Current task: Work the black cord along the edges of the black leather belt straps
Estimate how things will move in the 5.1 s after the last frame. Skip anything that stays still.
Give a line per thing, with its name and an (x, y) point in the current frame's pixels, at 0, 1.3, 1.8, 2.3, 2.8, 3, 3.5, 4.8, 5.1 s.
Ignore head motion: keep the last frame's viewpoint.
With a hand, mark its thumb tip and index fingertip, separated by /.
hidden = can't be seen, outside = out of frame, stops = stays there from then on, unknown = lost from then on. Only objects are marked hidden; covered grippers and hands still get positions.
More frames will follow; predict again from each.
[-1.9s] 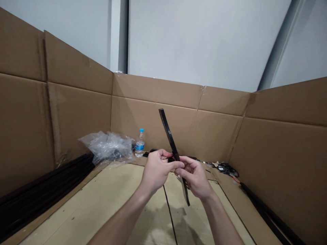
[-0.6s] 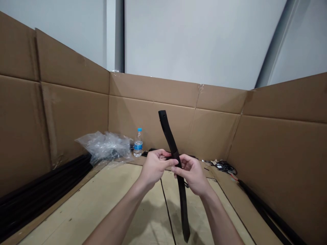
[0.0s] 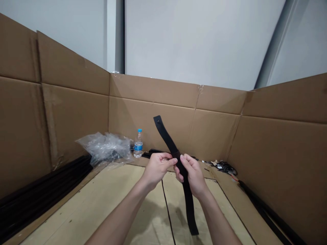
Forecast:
black leather belt strap: (181, 165) (181, 167) (182, 166) (174, 159) (177, 164) (176, 163) (178, 161) (176, 165) (178, 162)
left hand: (181, 159)/(177, 164) (182, 157)/(175, 162) (182, 156)/(175, 162) (181, 164)/(169, 158) (179, 160)/(166, 160) (179, 162)/(166, 158) (179, 161)/(169, 161) (180, 164)/(168, 160) (177, 157)/(167, 159)
right hand: (180, 155)/(181, 166) (179, 155)/(182, 165) (179, 157)/(184, 165) (175, 164)/(173, 154) (178, 164)/(181, 166) (177, 165)/(175, 158) (176, 165)/(181, 165) (170, 171)/(173, 166) (179, 159)/(181, 164)

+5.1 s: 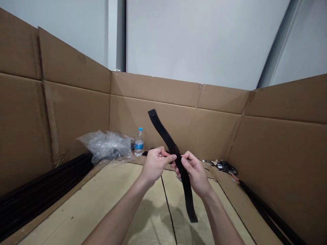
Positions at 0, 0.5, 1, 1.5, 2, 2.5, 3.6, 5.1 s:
black leather belt strap: (179, 161) (178, 161) (176, 161) (180, 163) (174, 160) (178, 162) (182, 166) (169, 177)
black cord: (168, 208) (167, 211) (166, 208) (167, 209) (165, 208) (167, 208) (170, 209) (158, 207)
left hand: (179, 156)/(168, 158) (183, 164)/(169, 160) (180, 158)/(166, 157) (179, 158)/(168, 159) (181, 164)/(168, 159) (179, 159)/(167, 158) (184, 159)/(174, 163) (160, 164)/(153, 171)
right hand: (181, 158)/(182, 163) (172, 173)/(179, 166) (178, 162)/(180, 160) (175, 162)/(179, 164) (174, 168)/(173, 162) (177, 162)/(180, 163) (182, 155)/(185, 167) (173, 182)/(174, 191)

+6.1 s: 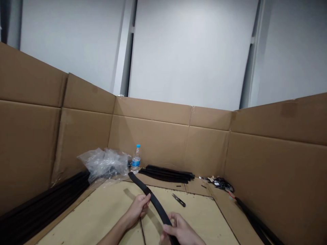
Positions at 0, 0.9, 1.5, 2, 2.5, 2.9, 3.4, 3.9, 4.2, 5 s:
black cord: (143, 231) outside outside outside outside outside outside outside outside outside
left hand: (151, 193)/(144, 203) (153, 193)/(145, 203) (154, 195)/(149, 205) (152, 192)/(148, 205) (153, 191)/(146, 204) (153, 191)/(144, 206) (153, 192)/(147, 203) (154, 195)/(146, 205) (155, 196)/(147, 205) (158, 197)/(152, 209)
right hand: (162, 225)/(166, 220) (164, 226)/(169, 222) (165, 228)/(170, 224) (165, 226)/(166, 218) (163, 221)/(166, 224) (159, 227)/(165, 232) (164, 213)/(169, 223) (159, 236)/(168, 230) (160, 228)/(171, 224) (162, 231)/(171, 224)

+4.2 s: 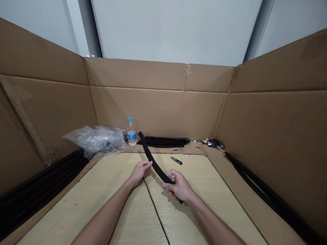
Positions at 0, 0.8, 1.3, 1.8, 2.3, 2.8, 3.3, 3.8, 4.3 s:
black leather belt strap: (156, 169) (158, 170) (155, 170) (157, 168) (159, 166) stops
black cord: (155, 209) (157, 212) (155, 211) (160, 224) (165, 230) (163, 227) (164, 226) (163, 222) (160, 218)
left hand: (153, 162)/(147, 169) (156, 162)/(152, 171) (154, 161)/(151, 172) (157, 163)/(154, 172) (156, 161)/(154, 171) (157, 160)/(154, 170) (159, 163)/(159, 172) (161, 163)/(160, 172) (163, 166)/(160, 173)
right hand: (160, 185)/(170, 180) (161, 187)/(169, 180) (167, 185)/(167, 176) (166, 179)/(170, 182) (165, 184)/(168, 185) (167, 177)/(167, 182) (167, 178)/(174, 179) (164, 180)/(173, 178) (165, 174)/(168, 172)

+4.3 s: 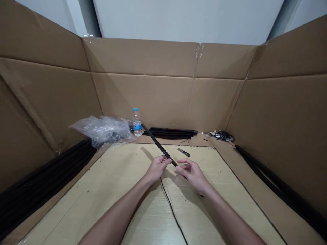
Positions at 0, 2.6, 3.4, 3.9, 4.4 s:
black leather belt strap: (169, 159) hidden hidden hidden outside
black cord: (172, 210) hidden hidden hidden outside

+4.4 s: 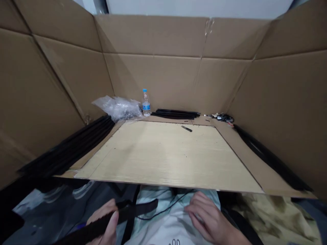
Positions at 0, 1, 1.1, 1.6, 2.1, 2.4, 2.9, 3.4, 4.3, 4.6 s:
black leather belt strap: (105, 222) (176, 155) (176, 155) (174, 159) (179, 160) (174, 162) (177, 162) (178, 163) (178, 165) (182, 165)
black cord: (166, 208) (174, 188) (175, 188) (180, 193) (176, 191) stops
left hand: (114, 209)/(117, 212) (180, 159)/(179, 167) (178, 157)/(176, 168) (181, 164)/(178, 172) (182, 167)/(177, 178) (184, 170)/(181, 176) (180, 163)/(174, 174) (181, 166)/(170, 178) (183, 168)/(177, 177) (184, 171)/(179, 182)
right hand: (191, 213)/(184, 212) (185, 171)/(179, 169) (186, 166)/(180, 168) (186, 173)/(188, 181) (186, 177)/(194, 177) (181, 180)/(180, 171) (187, 167)/(184, 176) (181, 179)/(189, 178) (183, 176)/(183, 168) (180, 183)/(191, 177)

